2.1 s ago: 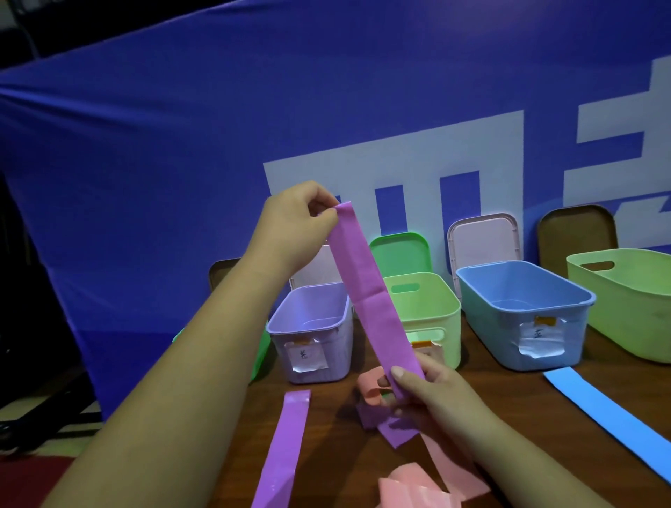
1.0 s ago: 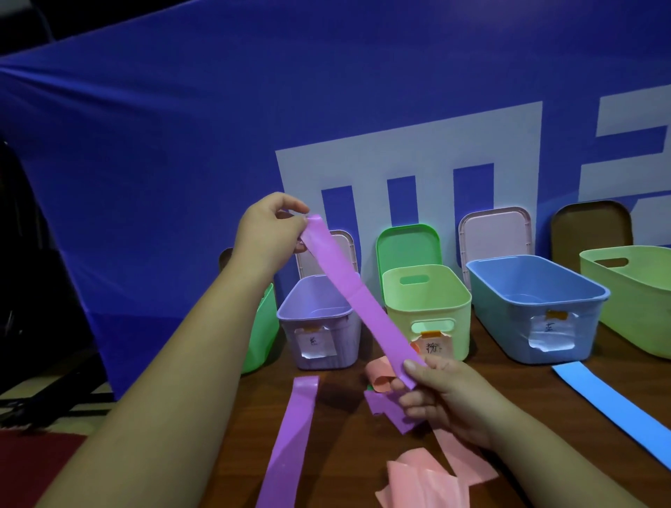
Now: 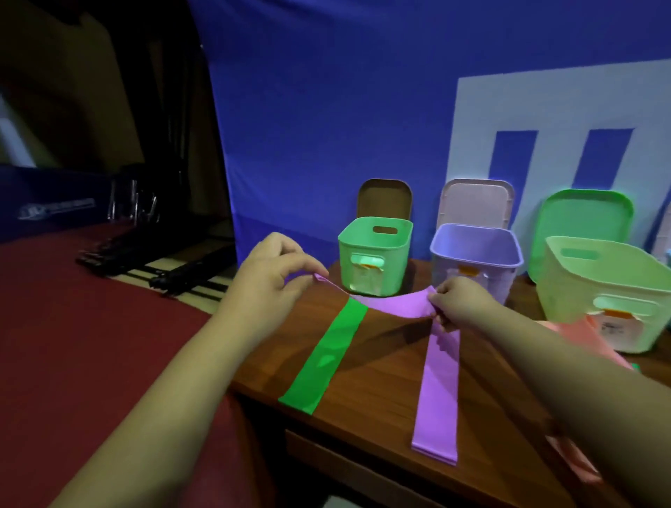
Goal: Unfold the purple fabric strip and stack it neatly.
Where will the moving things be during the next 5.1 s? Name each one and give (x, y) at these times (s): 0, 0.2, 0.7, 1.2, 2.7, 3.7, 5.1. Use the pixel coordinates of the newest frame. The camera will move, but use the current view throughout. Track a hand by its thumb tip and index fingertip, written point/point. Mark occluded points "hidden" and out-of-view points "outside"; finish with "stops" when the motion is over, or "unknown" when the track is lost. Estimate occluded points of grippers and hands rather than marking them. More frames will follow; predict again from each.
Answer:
purple fabric strip: (383, 304) (355, 314) (336, 340) (360, 341) (428, 386) stops
purple fabric strip: (552, 371) (552, 371) (552, 371) (552, 371) (552, 371) (565, 353) (541, 342)
left hand: (312, 279)/(325, 274) (291, 327)/(304, 322) (298, 391)/(312, 383) (334, 397)/(347, 388) (496, 359)/(488, 366) (548, 361)/(557, 338) (565, 309)/(546, 321)
right hand: (434, 294)/(437, 312) (397, 294)/(406, 309) (358, 289)/(364, 296) (371, 284)/(378, 290) (530, 311)/(528, 322) (586, 329)/(588, 336) (550, 358)/(559, 376)

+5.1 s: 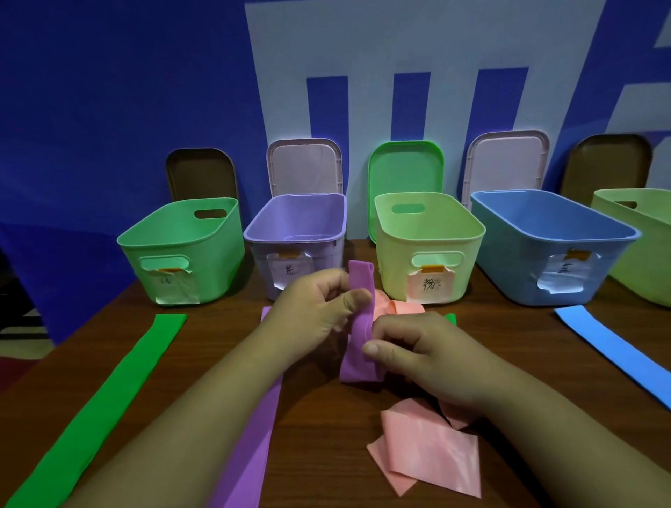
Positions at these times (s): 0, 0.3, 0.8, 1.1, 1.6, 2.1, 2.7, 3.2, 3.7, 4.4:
purple fabric strip: (360, 327) (370, 330) (373, 326) (364, 327) (377, 291) (372, 308) (396, 370) (390, 372) (386, 369) (376, 375)
left hand: (372, 286)/(363, 300) (372, 296)/(376, 284) (365, 314)/(382, 297) (340, 293)/(357, 297) (322, 277)/(338, 272) (350, 315)/(348, 334) (371, 328)/(373, 303) (378, 326)/(384, 314) (363, 313)/(372, 296) (334, 300)/(341, 290)
right hand: (367, 347)/(380, 363) (374, 334)/(377, 347) (378, 323)/(365, 326) (385, 321)/(393, 338) (458, 276)/(452, 290) (463, 260)/(455, 277) (427, 291)/(416, 306) (414, 297)/(400, 306) (410, 293)/(413, 312) (402, 311)/(417, 321)

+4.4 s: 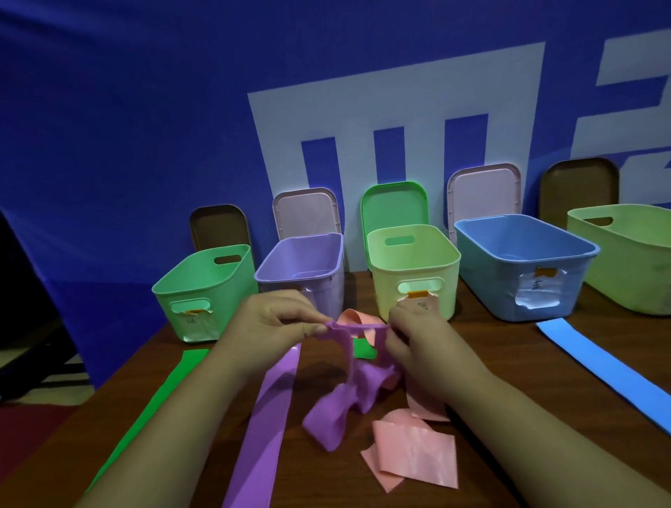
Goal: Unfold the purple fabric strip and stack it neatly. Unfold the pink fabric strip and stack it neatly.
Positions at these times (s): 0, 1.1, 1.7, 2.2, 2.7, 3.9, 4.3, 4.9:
purple fabric strip: (356, 385) (349, 255) (329, 250) (311, 281) (305, 380) (285, 413) (284, 416) (275, 426)
left hand: (324, 327)/(329, 318) (325, 150)/(327, 142) (255, 156)/(255, 162) (203, 249)/(209, 253) (208, 457)/(224, 449) outside outside (305, 364)/(310, 373)
right hand: (386, 333)/(399, 341) (363, 350)/(355, 334) (392, 316)/(383, 326) (392, 300)/(387, 306) (348, 312)/(355, 315) (274, 337)/(280, 332) (271, 339)/(279, 333) (372, 318)/(370, 327)

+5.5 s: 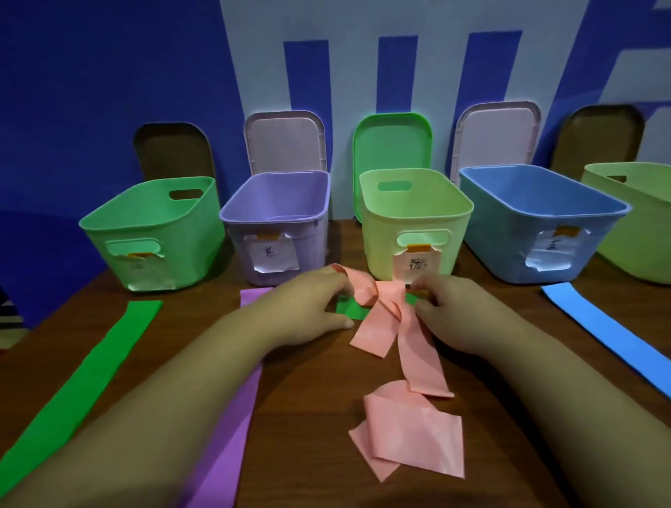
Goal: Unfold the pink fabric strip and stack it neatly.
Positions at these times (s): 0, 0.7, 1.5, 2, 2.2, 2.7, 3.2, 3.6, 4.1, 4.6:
green fabric strip: (377, 306) (468, 260) (368, 296) (374, 286) (372, 289) (369, 282) (389, 264) (388, 290) (397, 308) (461, 242)
left hand: (351, 321)/(352, 294) (352, 305)/(359, 291) (360, 283)/(367, 277) (365, 293)/(367, 298) (354, 272)/(356, 281) (335, 240)/(341, 249) (351, 288)/(356, 265) (347, 298)/(351, 290) (404, 293)/(400, 275) (397, 161)/(387, 155)
right hand: (419, 300)/(409, 288) (483, 228)/(482, 226) (383, 291)/(380, 313) (375, 297)/(388, 319) (383, 299)/(390, 316) (442, 270)/(423, 279) (453, 236)/(444, 228) (436, 241)/(434, 238) (410, 264)/(409, 279) (417, 253)/(414, 258)

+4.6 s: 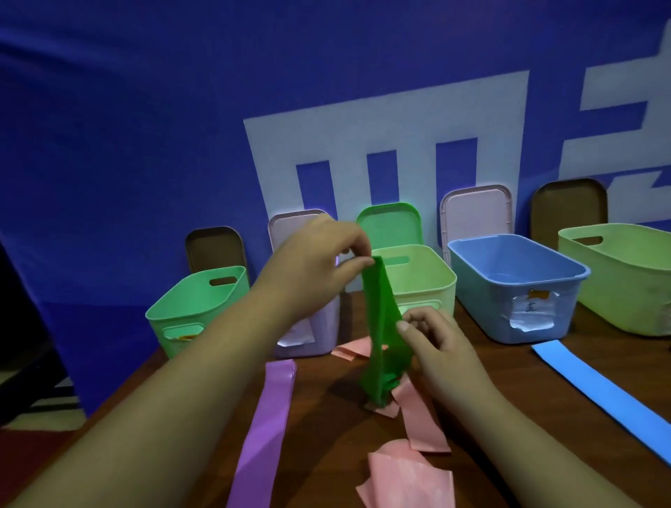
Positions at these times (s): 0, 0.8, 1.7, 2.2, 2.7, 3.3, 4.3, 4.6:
green fabric strip: (384, 330) (382, 261) (314, 290) (197, 383) (144, 438) (136, 473) (141, 448) (141, 448)
left hand: (370, 260)/(363, 256) (353, 151)/(344, 144) (202, 259)/(207, 252) (33, 433)/(60, 423) outside outside outside/(110, 504) (241, 424)/(252, 423)
right hand: (401, 324)/(399, 328) (394, 341)/(390, 337) (407, 309)/(401, 317) (286, 329)/(291, 338) (208, 348)/(213, 348) (181, 372)/(189, 378) (206, 370)/(217, 375) (303, 347)/(311, 359)

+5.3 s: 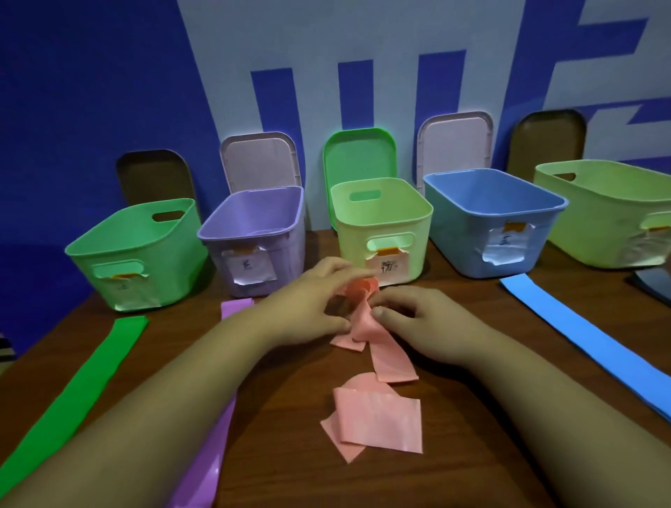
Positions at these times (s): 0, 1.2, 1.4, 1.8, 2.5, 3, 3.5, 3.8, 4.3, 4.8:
tangled pink fabric strips: (367, 323) (286, 320) stops
pink fabric strip: (375, 418) (358, 347) (351, 340) (351, 328) (352, 346) (354, 345) (346, 338) (350, 328) (347, 304) (355, 297)
left hand: (350, 323)/(375, 270) (344, 346)/(360, 313) (342, 335)/(348, 312) (328, 341)/(351, 299) (342, 355)/(345, 344) (340, 353)/(348, 350) (342, 324)/(345, 324) (324, 305)/(334, 295) (275, 273)/(293, 271) (291, 273)/(287, 292)
right hand: (375, 310)/(366, 310) (360, 326)/(357, 328) (359, 321)/(353, 322) (367, 308)/(360, 309) (386, 309)/(385, 321) (372, 328)/(383, 346) (344, 322)/(352, 351) (370, 318)/(364, 335) (404, 309)/(414, 304) (415, 260)/(401, 267)

